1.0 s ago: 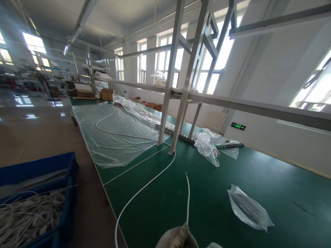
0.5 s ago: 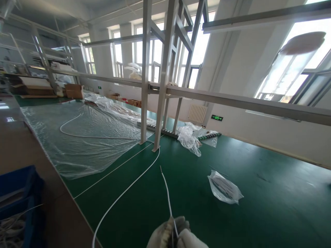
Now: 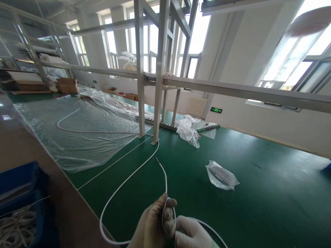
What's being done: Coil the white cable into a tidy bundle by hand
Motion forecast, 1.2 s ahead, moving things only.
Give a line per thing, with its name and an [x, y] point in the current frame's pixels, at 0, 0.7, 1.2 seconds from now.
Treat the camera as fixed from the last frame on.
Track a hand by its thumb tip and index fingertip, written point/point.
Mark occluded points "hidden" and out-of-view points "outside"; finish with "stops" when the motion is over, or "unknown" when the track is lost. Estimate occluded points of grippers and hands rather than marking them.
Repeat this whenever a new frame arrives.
white cable: [168, 219] [168, 213] [174, 224]
right hand: [168, 233]/[172, 238] [172, 236]/outside [182, 201]/[183, 213]

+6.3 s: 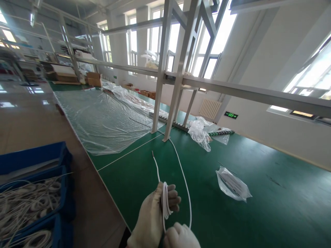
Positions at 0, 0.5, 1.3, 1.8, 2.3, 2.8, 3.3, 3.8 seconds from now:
white cable: [165, 202] [166, 210] [168, 211] [161, 202] [164, 202] [170, 215] [186, 230] [194, 241]
left hand: [162, 182]/[172, 188] [173, 198]/[177, 209] [173, 202]/[178, 208] [157, 183]/[168, 192] [167, 202]/[163, 195] [160, 193]/[169, 203] [182, 211]/[181, 220] [204, 222]/[198, 233]
right hand: [169, 234]/[166, 240] [178, 189]/[181, 197] [177, 192]/[178, 198] [170, 215]/[174, 226] [168, 215]/[164, 214] [185, 219]/[178, 211] [199, 224]/[190, 215] [201, 243]/[198, 226]

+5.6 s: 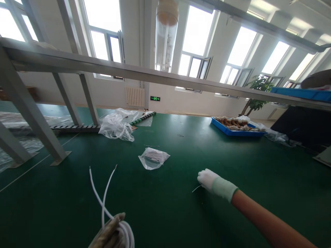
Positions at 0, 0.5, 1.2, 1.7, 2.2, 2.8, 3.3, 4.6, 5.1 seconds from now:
white twist tie: [197, 188] [160, 205] outside hidden hidden hidden hidden [123, 240] outside
right hand: [203, 186]/[202, 185] [172, 208]/[165, 210] outside outside/[113, 232] [125, 241]/outside [123, 243]/outside [130, 242]/outside [124, 243]/[126, 240] outside

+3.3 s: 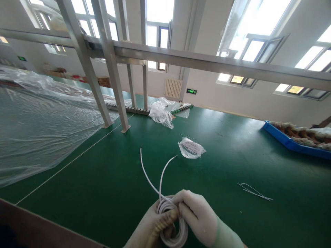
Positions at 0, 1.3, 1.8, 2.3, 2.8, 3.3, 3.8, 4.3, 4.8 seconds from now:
white cable: [173, 223] hidden hidden [162, 217] [167, 219] [160, 216] [163, 218] [163, 220] [164, 217]
white twist tie: hidden [172, 201] [169, 201] [172, 208] [175, 215] [170, 201] [174, 205] [172, 213] [175, 207]
right hand: [179, 205]/[173, 210] [173, 204]/[175, 202] [177, 214]/[170, 209] [174, 211]/[170, 211] [178, 211]/[179, 220] [179, 198]/[175, 197] [175, 208]/[178, 215] [175, 215]/[172, 214] [173, 206]/[177, 214]

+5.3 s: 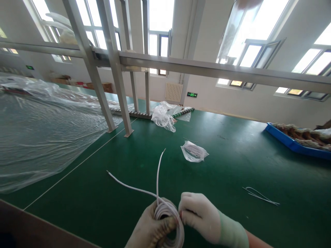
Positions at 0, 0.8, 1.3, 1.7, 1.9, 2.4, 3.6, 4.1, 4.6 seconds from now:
white cable: [170, 223] [169, 221] [167, 218] [170, 220] [168, 215] [167, 206] [169, 211] hidden hidden
white twist tie: [178, 216] [178, 211] [178, 205] [180, 210] [178, 201] hidden hidden hidden hidden
white twist tie: hidden hidden hidden hidden hidden hidden [263, 191] [257, 189] [237, 167]
left hand: [181, 218]/[175, 212] [178, 211]/[173, 206] [175, 206]/[171, 204] [176, 209]/[172, 205] [169, 197]/[169, 199] [162, 195]/[167, 195] unknown
right hand: [180, 216]/[183, 221] [181, 206]/[182, 212] [182, 202]/[178, 202] [180, 204]/[183, 216] [180, 195]/[184, 212] [176, 214]/[168, 210] [175, 210]/[175, 205] [258, 192]/[260, 193] [241, 174]/[238, 173]

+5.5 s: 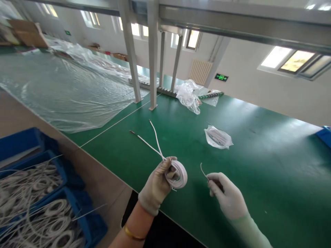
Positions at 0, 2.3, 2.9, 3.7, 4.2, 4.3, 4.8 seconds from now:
white cable: [176, 175] [176, 202] [184, 211] [180, 205] [179, 206] [180, 206] [176, 201]
white twist tie: [204, 174] hidden [197, 200] [195, 196] stops
right hand: [211, 182]/[207, 178] [181, 207]/[179, 185] [189, 196]/[187, 197] [190, 199]/[185, 200] [188, 203]/[189, 201] [189, 203]/[193, 207] [189, 198]/[184, 189]

